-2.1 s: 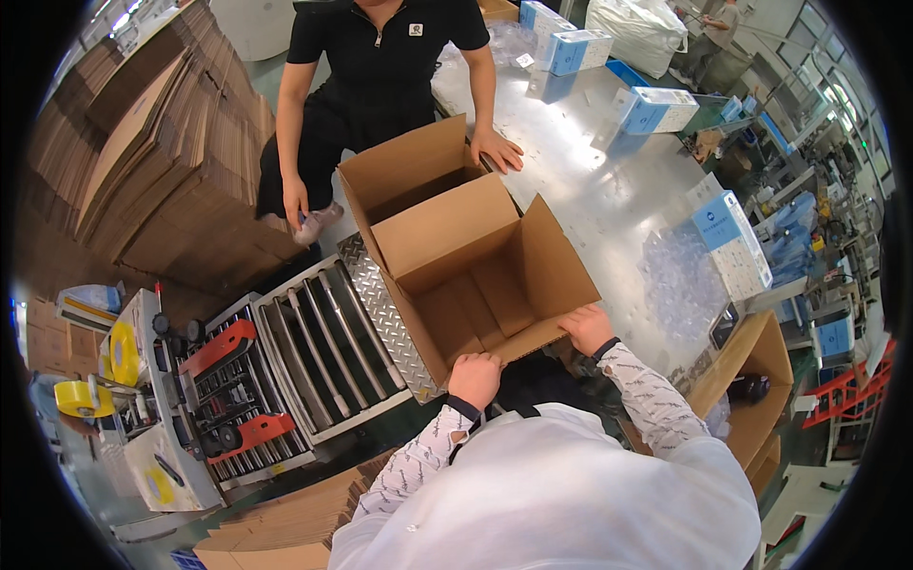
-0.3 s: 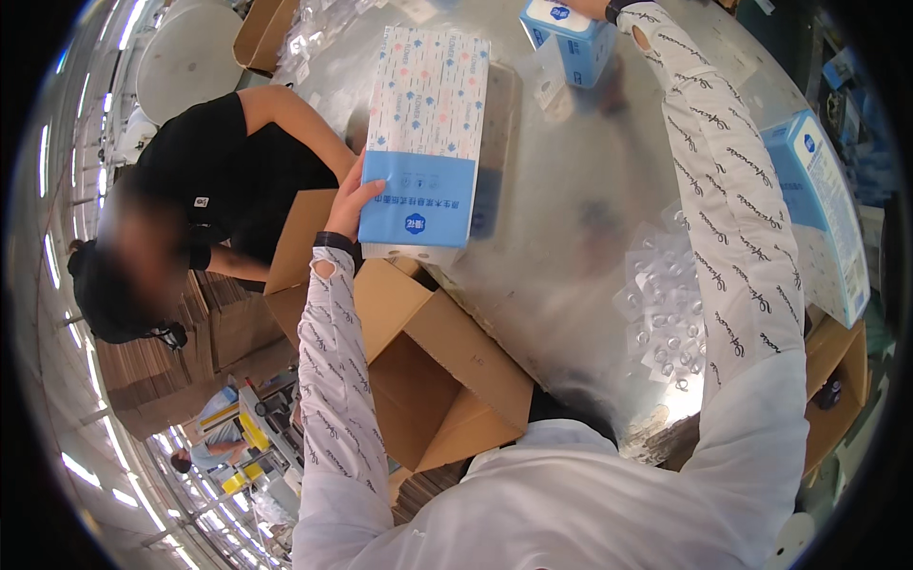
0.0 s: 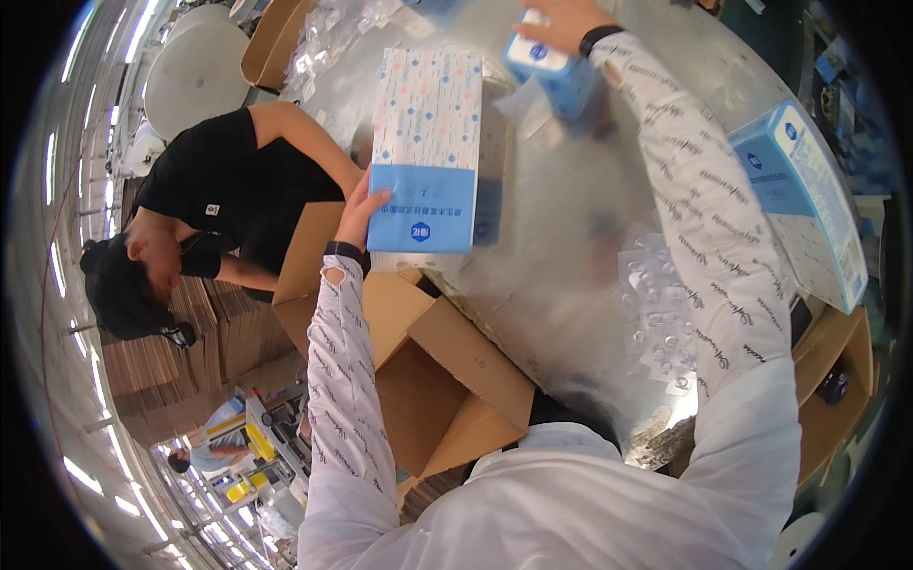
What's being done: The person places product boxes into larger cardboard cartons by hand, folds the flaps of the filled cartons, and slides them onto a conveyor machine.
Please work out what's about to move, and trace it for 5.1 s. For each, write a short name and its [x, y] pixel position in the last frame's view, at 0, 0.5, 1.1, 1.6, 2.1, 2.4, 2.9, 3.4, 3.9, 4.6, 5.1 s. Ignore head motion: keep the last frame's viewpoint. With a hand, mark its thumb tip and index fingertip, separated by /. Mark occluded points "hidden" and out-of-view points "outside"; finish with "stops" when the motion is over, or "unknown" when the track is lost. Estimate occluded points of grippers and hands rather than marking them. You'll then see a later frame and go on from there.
blue and white tissue pack: [425, 154] [444, 146] [427, 134] [348, 149] [237, 306] [215, 472] [223, 520] [341, 556] [333, 467] [781, 509] [828, 121]
blue and white tissue pack: [553, 64] [547, 58] [523, 137] [508, 187] [493, 211] stops
left hand: [390, 191]/[385, 161] [381, 182]/[379, 154] [400, 206]/[378, 159] [312, 231]/[289, 185] [269, 357]/[257, 303] [267, 430]/[257, 361] [275, 488]/[244, 404] [361, 462]/[316, 508] [388, 414]/[355, 391] [624, 408]/[694, 461] [494, 332]/[494, 315]
right hand: [538, 31]/[533, 16] [457, 242]/[456, 202] [446, 265]/[447, 214] [496, 307]/[469, 266] [460, 328]/[452, 253] [388, 458]/[363, 311] [403, 506]/[365, 398] [351, 480]/[314, 373] [430, 493]/[419, 453] [777, 386]/[860, 363] [846, 189]/[854, 131]

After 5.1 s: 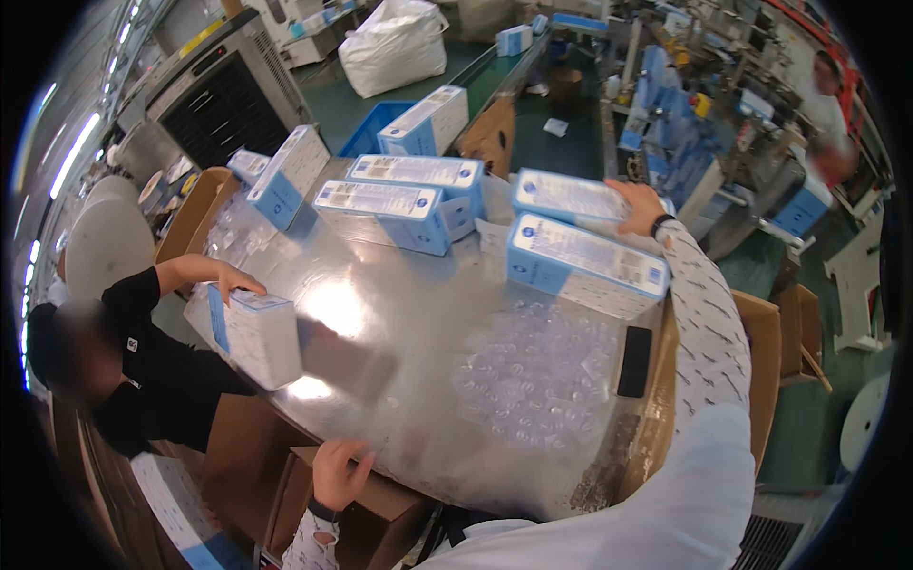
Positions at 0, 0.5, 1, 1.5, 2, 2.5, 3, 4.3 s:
blue and white tissue pack: [573, 199] [600, 215] stops
blue and white tissue pack: [382, 215] [378, 229] [320, 331] [269, 303] [146, 526] hidden hidden outside
blue and white tissue pack: [421, 182] [415, 186] [383, 324] [387, 364] [398, 339] [341, 471] hidden [392, 502]
blue and white tissue pack: [425, 121] [425, 121] [425, 121] [425, 121] [425, 121] [425, 121] [425, 121] [181, 555]
blue and white tissue pack: hidden hidden hidden [393, 164] [393, 164] [393, 164] [393, 164] [411, 328]
left hand: [371, 456]/[367, 443] [414, 242]/[390, 226] [331, 348]/[310, 323] [247, 324]/[208, 270] outside/[175, 557] [428, 516]/[414, 496] [423, 513]/[422, 502] outside/[224, 567]
right hand: [622, 229]/[610, 182] [456, 171]/[466, 156] [399, 403]/[395, 370] [397, 389]/[351, 366] [460, 327]/[431, 305] [359, 522]/[326, 497] [335, 499]/[324, 497] [484, 292]/[465, 243]

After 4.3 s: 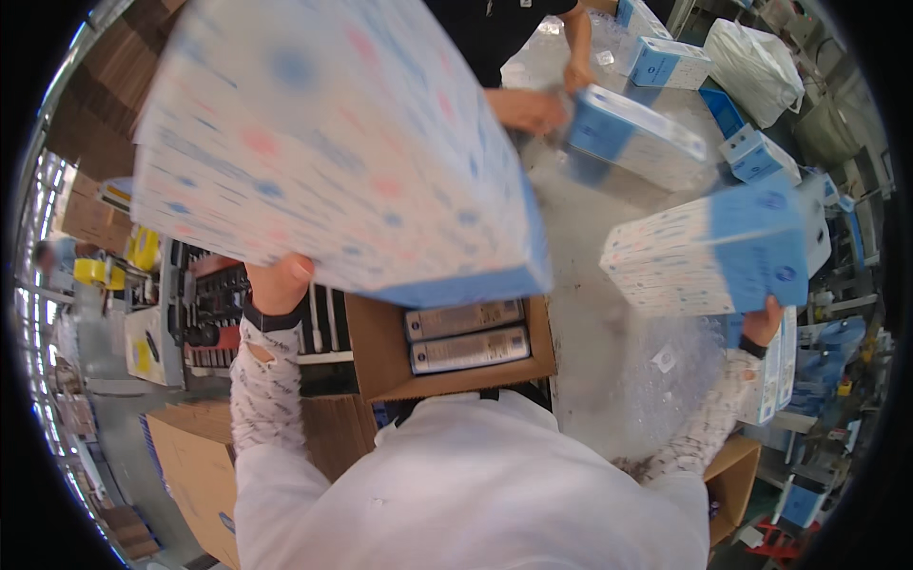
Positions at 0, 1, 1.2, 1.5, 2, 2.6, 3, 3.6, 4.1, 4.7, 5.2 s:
blue and white tissue pack: [342, 157] [470, 372] [459, 366] stops
blue and white tissue pack: [709, 256] [395, 277] [380, 275] [413, 310] [436, 309] [460, 320] [460, 320] [461, 288] stops
blue and white tissue pack: hidden hidden [700, 157] [700, 157] [700, 157] [700, 157] [700, 157] [700, 157] [672, 169] [685, 191] [220, 200]
blue and white tissue pack: hidden hidden hidden hidden hidden [752, 155] [752, 155] [752, 155] [752, 155] [721, 199] [655, 229]
left hand: [339, 297]/[335, 226] [434, 355]/[423, 331] [439, 356]/[428, 333] [450, 366]/[439, 345] [471, 378]/[469, 356] [451, 320]/[433, 303] [441, 339]/[436, 315] [458, 350]/[452, 343] [606, 222]/[629, 199] [582, 212]/[607, 138] [221, 325]/[225, 275]
right hand: [761, 297]/[771, 262] [445, 323]/[420, 290] [422, 321]/[403, 274] [436, 318]/[439, 278] [478, 357]/[456, 314] [484, 356]/[470, 306] [490, 323]/[485, 308] [513, 259]/[503, 241] [666, 196]/[686, 162] [666, 256]/[668, 201] [685, 273]/[702, 224]

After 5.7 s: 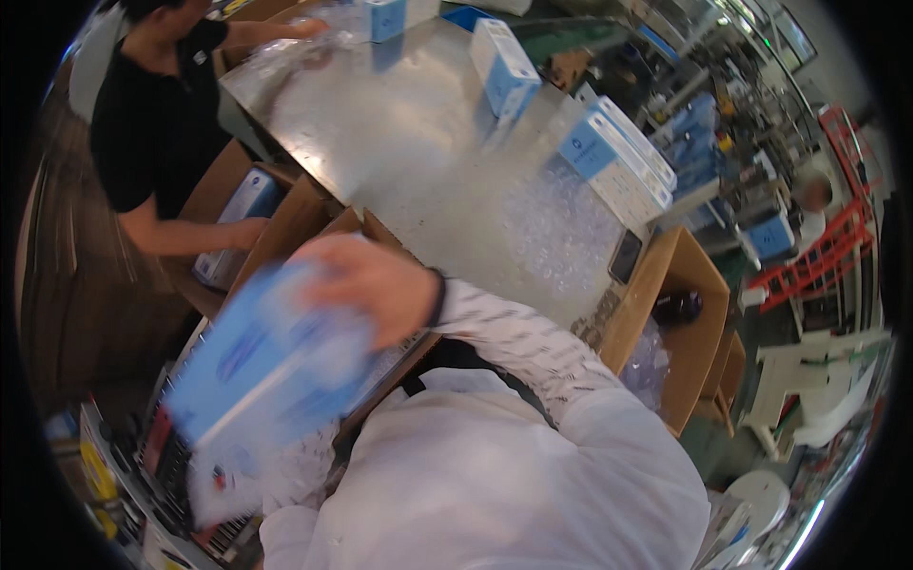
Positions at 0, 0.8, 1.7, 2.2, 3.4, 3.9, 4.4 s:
blue and white tissue pack: [232, 338] [342, 343] [360, 310] [374, 306] [377, 323] stops
blue and white tissue pack: [271, 370] [314, 301] stops
small clear plastic hook: hidden hidden [610, 210] [402, 337] [430, 345] [424, 362] [431, 369]
left hand: [374, 339]/[369, 307] [335, 346]/[305, 343] [335, 339]/[333, 329] [360, 326]/[359, 325] [351, 346]/[352, 341] [345, 349]/[346, 342] [354, 338]/[355, 333]
right hand: [356, 326]/[322, 298] [596, 240]/[591, 232] [605, 212]/[608, 208] [418, 328]/[418, 322] [437, 342]/[439, 338] [436, 359]/[437, 354] [439, 366]/[441, 358]

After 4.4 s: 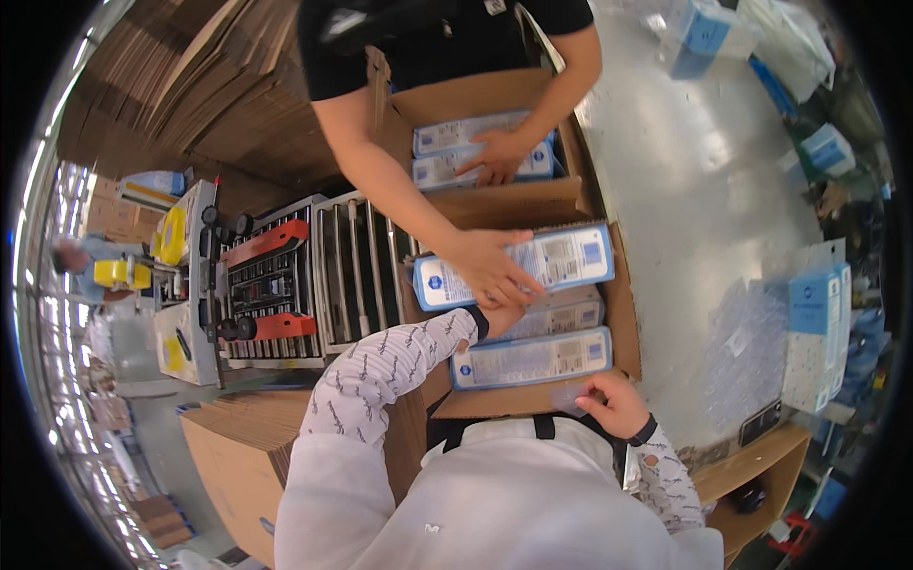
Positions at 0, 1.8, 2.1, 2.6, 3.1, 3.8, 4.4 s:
brown cardboard carton: [525, 316] [525, 316] [519, 298] [505, 287] [343, 286] [214, 245] [115, 325]
blue and white tissue pack: [549, 316] [568, 289] [520, 298] hidden hidden hidden hidden
brown cardboard carton: [228, 484] [228, 484] [228, 484] [228, 484] [228, 484] [228, 484] [246, 501]
left hand: [520, 310]/[523, 306] [547, 345]/[528, 304] [449, 389]/[444, 342] [483, 349]/[474, 332] [391, 289]/[365, 264] [292, 263]/[282, 255] [293, 476]/[264, 453]
right hand: [578, 404]/[584, 398] [473, 288]/[487, 281] [628, 288]/[638, 255] [587, 236]/[586, 223] [443, 287]/[439, 289] [432, 358]/[435, 356] unknown

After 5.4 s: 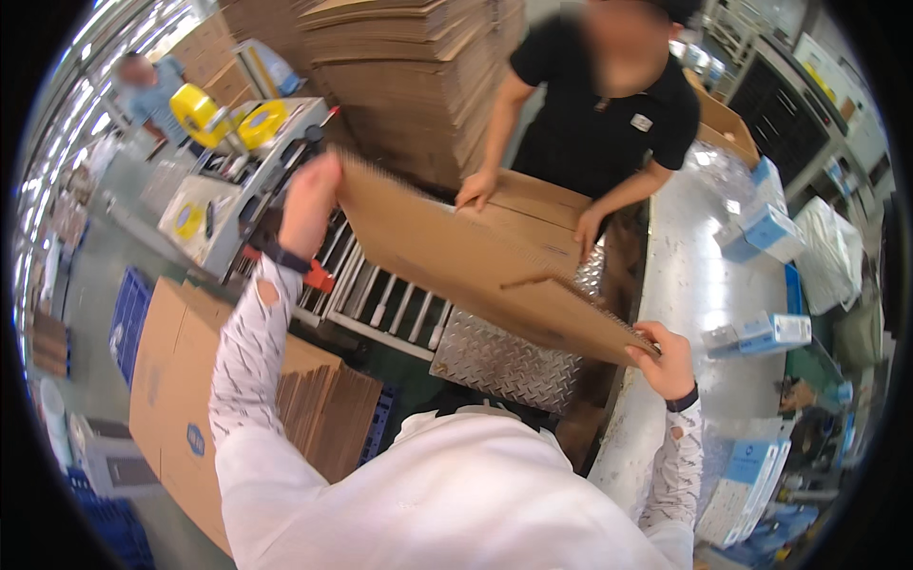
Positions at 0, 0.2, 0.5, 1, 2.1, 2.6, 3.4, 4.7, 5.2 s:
brown cardboard carton: [478, 271] [477, 319] [500, 351] [546, 370] [459, 336] [562, 335] [546, 377] stops
blue and white tissue pack: [759, 336] [759, 336] [759, 336] [759, 336] [759, 336] [759, 336] [749, 348] [607, 330] [492, 397]
blue and white tissue pack: hidden hidden hidden hidden [811, 340] [811, 340] [811, 340] [766, 379] [547, 362]
left hand: [333, 163]/[349, 161] [405, 224]/[370, 199] [448, 289]/[396, 265] [489, 400]/[512, 353] [357, 295]/[366, 289] [514, 276]/[505, 252] [697, 360]/[721, 335] [557, 367]/[582, 311] [538, 434]/[543, 422]
right hand: [618, 358]/[627, 324] [589, 385]/[578, 371] [553, 404]/[550, 366] [592, 340]/[593, 335] [540, 390]/[549, 373] [488, 338]/[503, 325] [746, 349]/[745, 347] [713, 439]/[733, 417] [531, 381]/[532, 348]

